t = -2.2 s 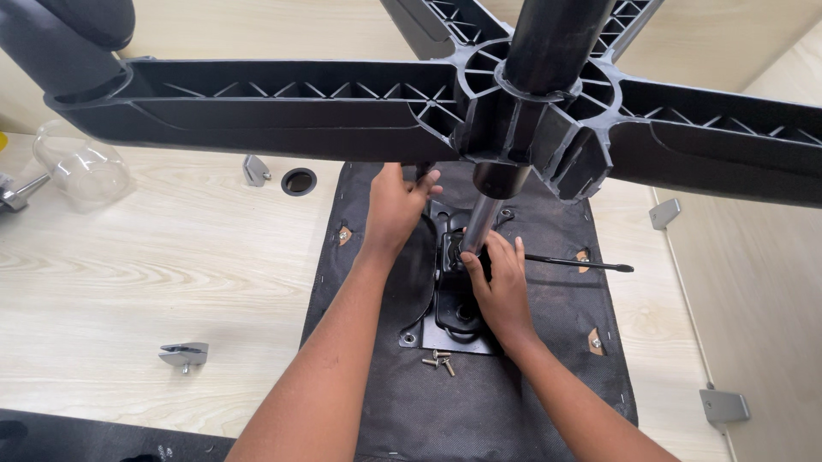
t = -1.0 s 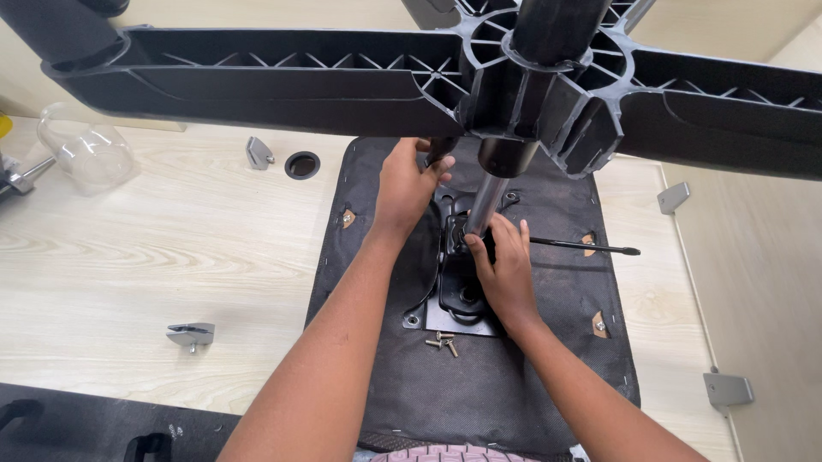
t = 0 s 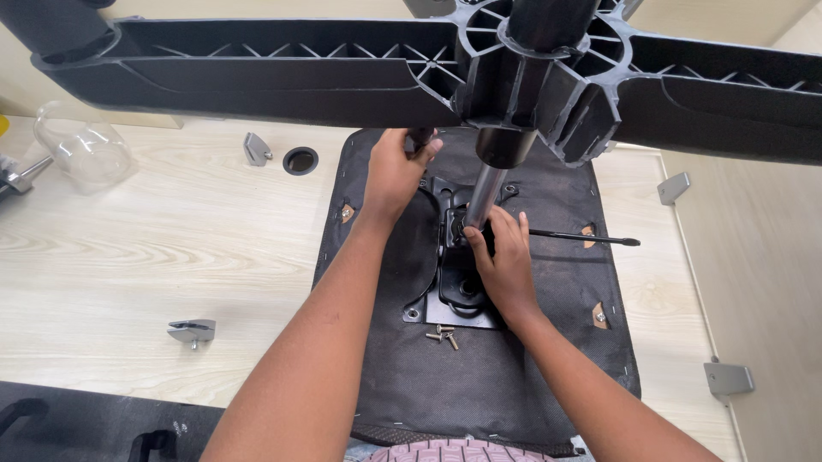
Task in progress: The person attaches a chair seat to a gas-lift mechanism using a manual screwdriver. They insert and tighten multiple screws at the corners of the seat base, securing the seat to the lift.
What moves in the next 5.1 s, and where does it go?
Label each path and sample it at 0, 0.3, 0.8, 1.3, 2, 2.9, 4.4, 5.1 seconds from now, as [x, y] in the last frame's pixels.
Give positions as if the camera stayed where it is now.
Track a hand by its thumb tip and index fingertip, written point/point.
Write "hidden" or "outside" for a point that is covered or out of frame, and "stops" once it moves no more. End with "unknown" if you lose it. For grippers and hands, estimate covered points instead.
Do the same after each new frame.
black-handled screwdriver: [419, 139] [403, 139] [409, 156] [430, 170] [406, 175] [422, 308] [385, 279] [431, 286]
left hand: [443, 139]/[431, 130] [428, 136]/[416, 135] [414, 169]/[404, 162] [437, 182]/[424, 156] [401, 184]/[400, 176] [428, 316]/[432, 295] [396, 292]/[394, 262] [429, 313]/[413, 274]
right hand: [467, 229]/[475, 217] [467, 228]/[476, 216] [468, 226]/[476, 218] [468, 227]/[477, 218] [468, 226]/[475, 218] [466, 226]/[476, 216] [471, 229]/[483, 206] [446, 267]/[445, 259]

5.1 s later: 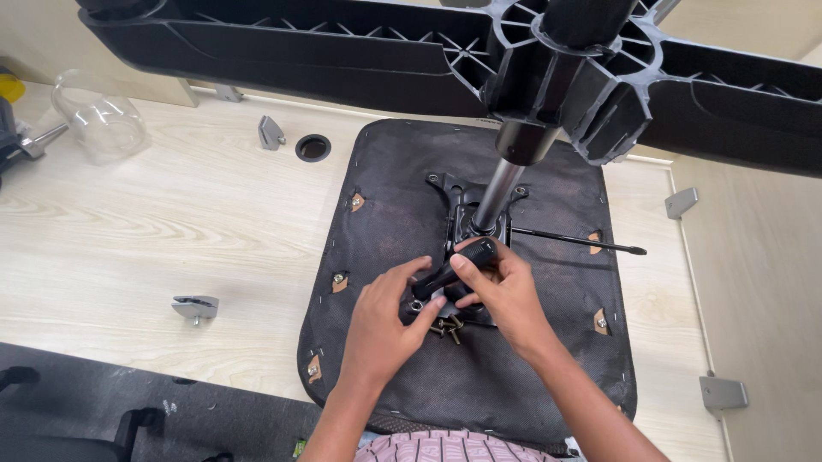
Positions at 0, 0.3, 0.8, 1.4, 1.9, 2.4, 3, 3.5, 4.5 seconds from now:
black-handled screwdriver: [442, 276] [443, 272] [380, 298] [367, 306] [370, 317] [372, 325] [373, 320] [350, 329] [283, 361]
left hand: [438, 302]/[425, 263] [374, 319]/[355, 274] [324, 290]/[319, 277] stops
right hand: [459, 259]/[457, 251] [459, 250]/[459, 249] [378, 294]/[384, 277] [356, 311]/[366, 287] [366, 320]/[374, 295] [371, 328]/[378, 301] [369, 328]/[376, 303] [331, 356]/[343, 316] [285, 387]/[256, 357]

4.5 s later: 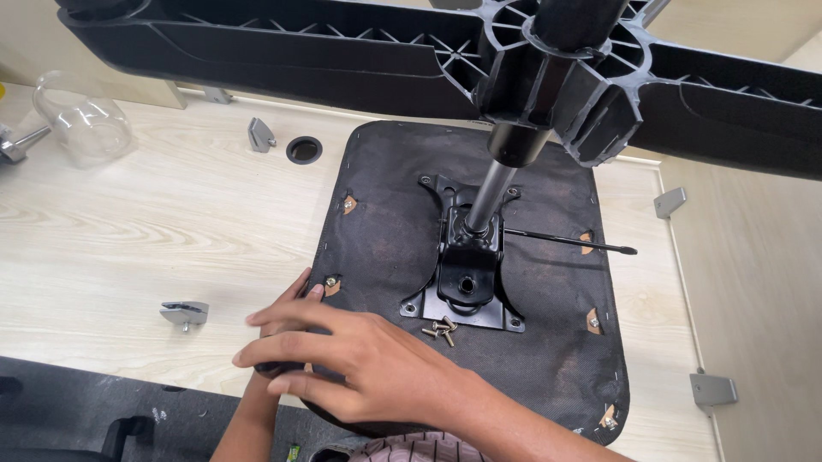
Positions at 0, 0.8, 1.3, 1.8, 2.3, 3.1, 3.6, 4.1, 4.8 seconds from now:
black-handled screwdriver: [275, 366] [284, 358] [272, 369] [276, 372] [261, 376] [268, 388] [262, 369] [267, 394] [259, 368]
right hand: [276, 392]/[247, 362] [281, 393]/[265, 349] [272, 400]/[250, 373] [269, 403]/[253, 361] [265, 428]/[232, 403] [264, 424]/[252, 386] [267, 405]/[243, 395] [259, 427]/[249, 383] [291, 400]/[238, 399]

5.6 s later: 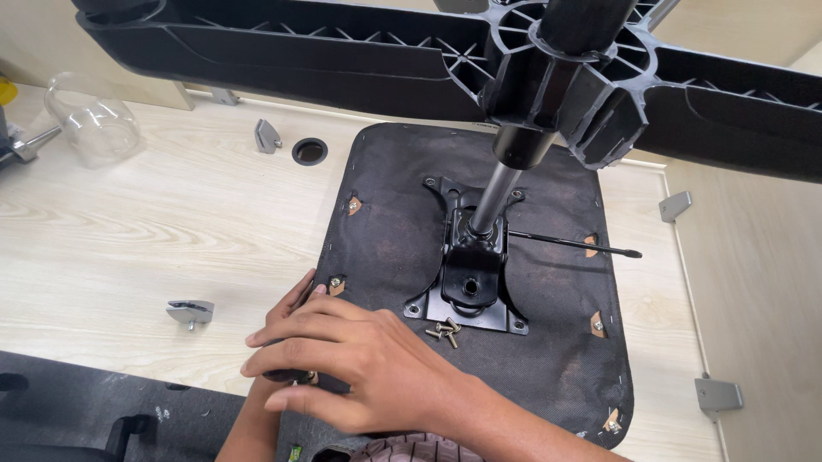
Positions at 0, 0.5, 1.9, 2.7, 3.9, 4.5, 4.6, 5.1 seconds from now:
black-handled screwdriver: [283, 373] [286, 357] [311, 318] [313, 313] [301, 321] [296, 331] stops
left hand: [320, 293]/[319, 278] [328, 307]/[325, 284] [347, 291]/[349, 261] [352, 280]/[355, 254] [348, 282]/[353, 257] [355, 276]/[365, 261] [340, 281]/[333, 242] [353, 268]/[353, 245]
right hand: [279, 398]/[256, 371] [303, 369]/[263, 347] [299, 342]/[283, 295] [301, 337]/[288, 288] [291, 353]/[280, 308] [283, 361]/[273, 325] [288, 360]/[269, 325] [287, 360]/[270, 316]

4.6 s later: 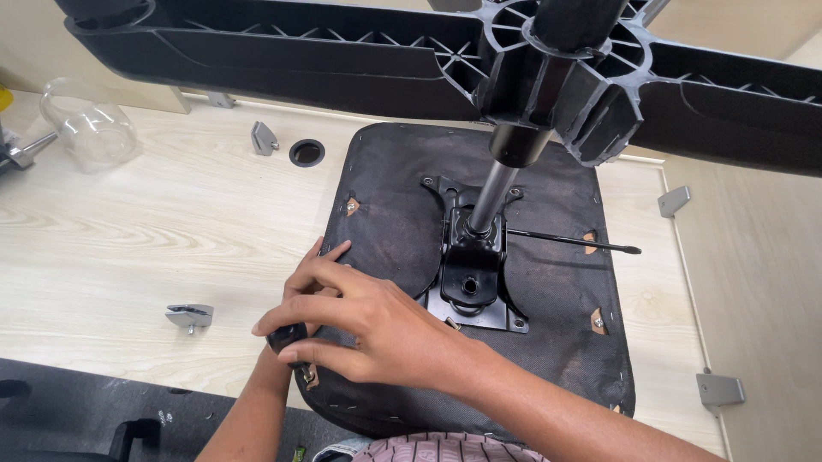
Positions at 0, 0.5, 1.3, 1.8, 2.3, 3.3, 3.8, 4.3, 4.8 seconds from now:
black-handled screwdriver: [288, 336] [289, 333] [277, 339] [274, 352] [276, 342] [284, 334] [287, 339] [286, 341] [296, 329]
left hand: [338, 283]/[330, 244] [351, 270]/[351, 247] [345, 288]/[356, 261] [344, 284]/[360, 264] [352, 268]/[352, 247] [348, 277]/[357, 264] [349, 269]/[349, 248] [344, 275]/[345, 249] [348, 274]/[351, 260]
right hand: [285, 365]/[266, 330] [284, 365]/[267, 321] [283, 364]/[259, 327] [271, 379]/[253, 344] [293, 369]/[260, 329] [285, 366]/[268, 322] [272, 376]/[269, 333] [283, 371]/[262, 335] [282, 364]/[280, 312]

